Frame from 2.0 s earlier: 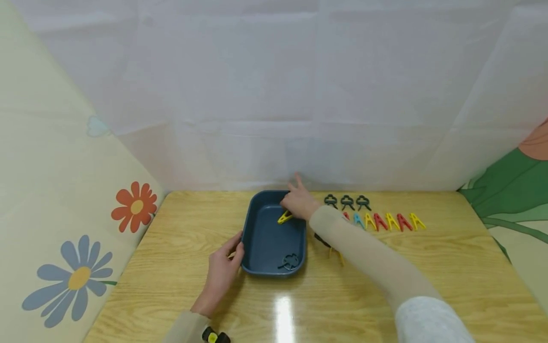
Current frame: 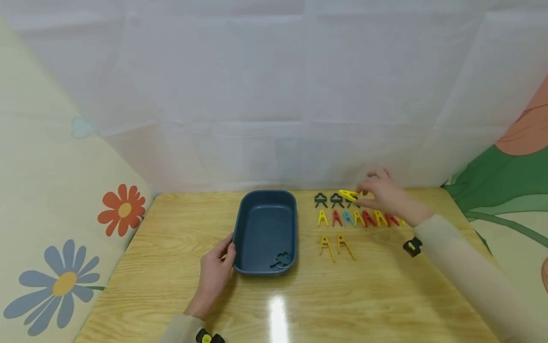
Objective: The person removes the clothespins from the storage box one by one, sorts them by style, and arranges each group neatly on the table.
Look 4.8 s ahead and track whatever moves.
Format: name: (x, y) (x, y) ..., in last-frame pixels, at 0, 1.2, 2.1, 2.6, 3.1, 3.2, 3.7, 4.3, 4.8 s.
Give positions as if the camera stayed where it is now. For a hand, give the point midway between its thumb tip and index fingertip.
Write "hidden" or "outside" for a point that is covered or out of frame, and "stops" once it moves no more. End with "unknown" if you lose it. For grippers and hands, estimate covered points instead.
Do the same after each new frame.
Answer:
yellow plastic clothespin: (348, 195) (414, 211) (415, 215) stops
right hand: (337, 199) (399, 217) (399, 220) (400, 222) (401, 220) (401, 217) (378, 205) (325, 202) (283, 214)

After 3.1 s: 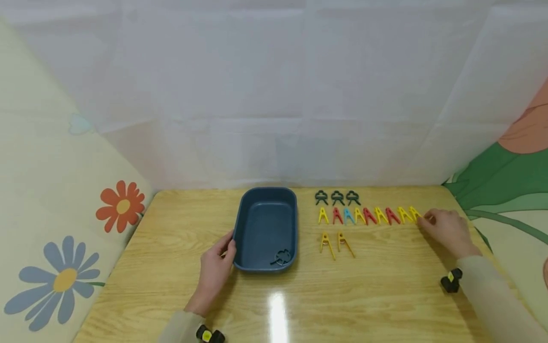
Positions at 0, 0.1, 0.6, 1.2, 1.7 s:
right hand: (401, 218) (401, 215) (378, 203) (325, 200) (283, 212)

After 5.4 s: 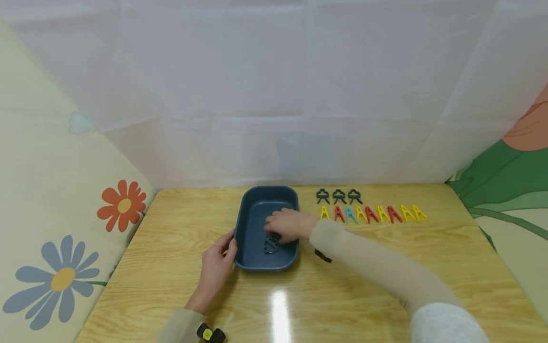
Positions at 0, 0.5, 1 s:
dark green clip: (271, 244) (271, 236) (290, 218)
right hand: (258, 239) (258, 232) (276, 214)

